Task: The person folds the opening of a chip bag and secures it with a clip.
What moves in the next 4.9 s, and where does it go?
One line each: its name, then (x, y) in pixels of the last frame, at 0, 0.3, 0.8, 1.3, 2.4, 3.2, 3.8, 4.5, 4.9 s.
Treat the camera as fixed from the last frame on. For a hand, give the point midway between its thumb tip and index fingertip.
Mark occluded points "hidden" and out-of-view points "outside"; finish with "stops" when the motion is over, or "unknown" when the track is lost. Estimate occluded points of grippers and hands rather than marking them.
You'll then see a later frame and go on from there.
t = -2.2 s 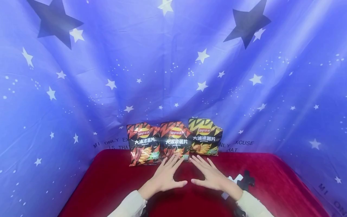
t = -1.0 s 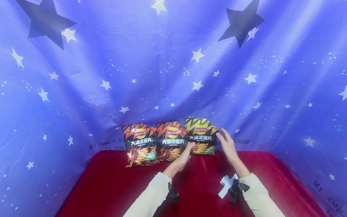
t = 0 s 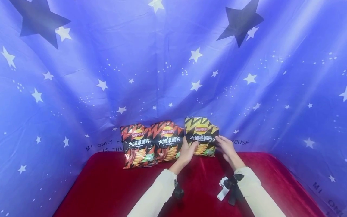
yellow and black chip bag: (201, 137) (202, 137) (204, 138) (195, 137) (177, 161) stops
left hand: (194, 139) (192, 134) (195, 134) (183, 130) (164, 157) (164, 154) (167, 141) (183, 141) (181, 142)
right hand: (220, 137) (220, 137) (224, 136) (219, 135) (199, 161) (199, 159) (199, 154) stops

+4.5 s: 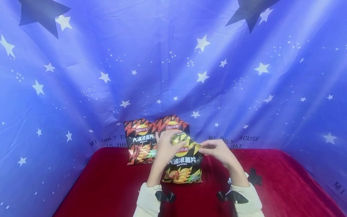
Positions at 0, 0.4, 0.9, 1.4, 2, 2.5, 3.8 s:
left hand: (189, 137) (187, 138) (185, 138) (183, 140) (181, 143) (180, 143) (187, 142)

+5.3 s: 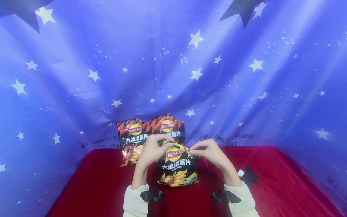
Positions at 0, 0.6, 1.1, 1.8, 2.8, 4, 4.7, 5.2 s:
white plastic bag clip: (240, 174) (240, 174) (240, 174) (220, 186) (204, 157) (193, 142) (191, 143) (185, 142)
right hand: (194, 152) (212, 149) (232, 174) (236, 178) (223, 153) (209, 138) (208, 137) (203, 137)

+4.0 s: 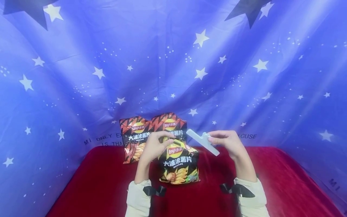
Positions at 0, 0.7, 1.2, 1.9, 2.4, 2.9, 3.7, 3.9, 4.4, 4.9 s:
white plastic bag clip: (203, 141) (200, 142) (195, 141) (190, 143) (188, 144) stops
right hand: (212, 138) (210, 137) (206, 137) (201, 139) (198, 139) (195, 140) (194, 142) stops

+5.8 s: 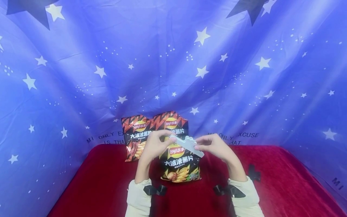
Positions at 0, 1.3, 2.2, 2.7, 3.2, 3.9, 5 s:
yellow and black chip bag: (180, 160) (180, 158) (183, 153) (190, 144) (210, 134) (223, 133) (225, 136)
white plastic bag clip: (188, 145) (187, 143) (193, 137) (203, 128) (223, 118) (236, 121) (236, 123)
left hand: (180, 137) (164, 140) (171, 142) (179, 134) (197, 125) (212, 125) (215, 132)
right hand: (199, 146) (202, 153) (206, 149) (216, 138) (236, 126) (248, 128) (249, 131)

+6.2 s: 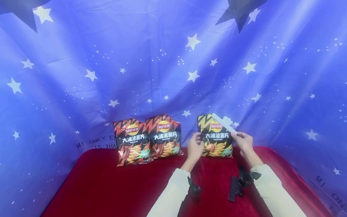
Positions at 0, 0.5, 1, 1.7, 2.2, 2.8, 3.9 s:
left hand: (207, 138) (207, 139) (207, 139) (190, 127) (155, 126) (151, 133) (156, 132)
right hand: (239, 134) (239, 135) (239, 135) (236, 118) (211, 115) (195, 126) (186, 133)

